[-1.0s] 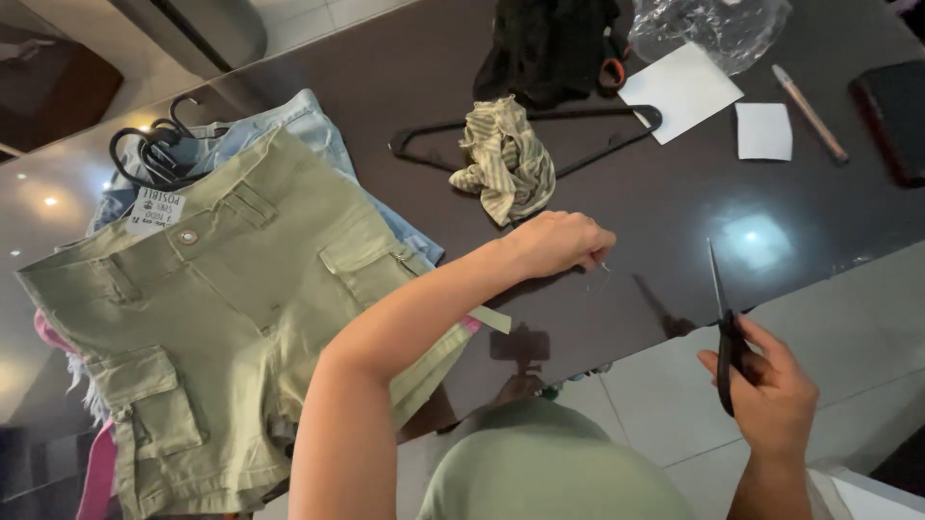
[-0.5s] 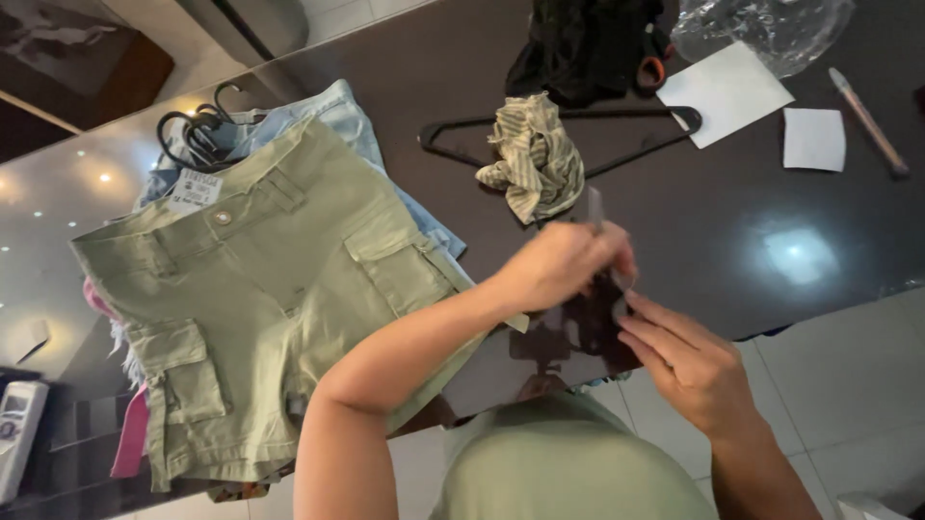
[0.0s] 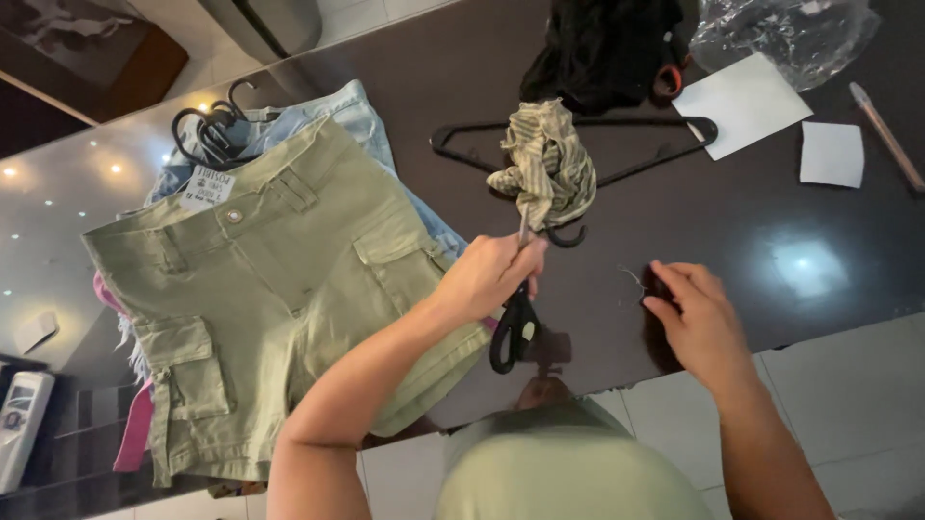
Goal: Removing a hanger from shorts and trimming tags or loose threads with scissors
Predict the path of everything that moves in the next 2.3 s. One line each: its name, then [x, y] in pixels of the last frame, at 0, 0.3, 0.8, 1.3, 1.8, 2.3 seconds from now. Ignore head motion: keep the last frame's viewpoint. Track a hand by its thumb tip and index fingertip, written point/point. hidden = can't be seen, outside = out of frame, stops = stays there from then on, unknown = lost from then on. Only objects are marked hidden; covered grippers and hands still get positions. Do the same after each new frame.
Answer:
black-handled scissors: [517, 296] [510, 283] [499, 284] [497, 288] [507, 293] [554, 289]
small pale thread scrap: [632, 277] [600, 281] [591, 285] [736, 148] hidden hidden
left hand: [544, 246]/[536, 274] [525, 241]/[527, 271] [514, 246]/[510, 274] [510, 242]/[513, 290] [522, 245]/[521, 294] [560, 265]/[566, 272]
right hand: [646, 299]/[652, 266] [628, 292]/[606, 283] [603, 282]/[600, 285] [744, 136]/[741, 136] [796, 37]/[808, 10] [608, 311]/[599, 261]

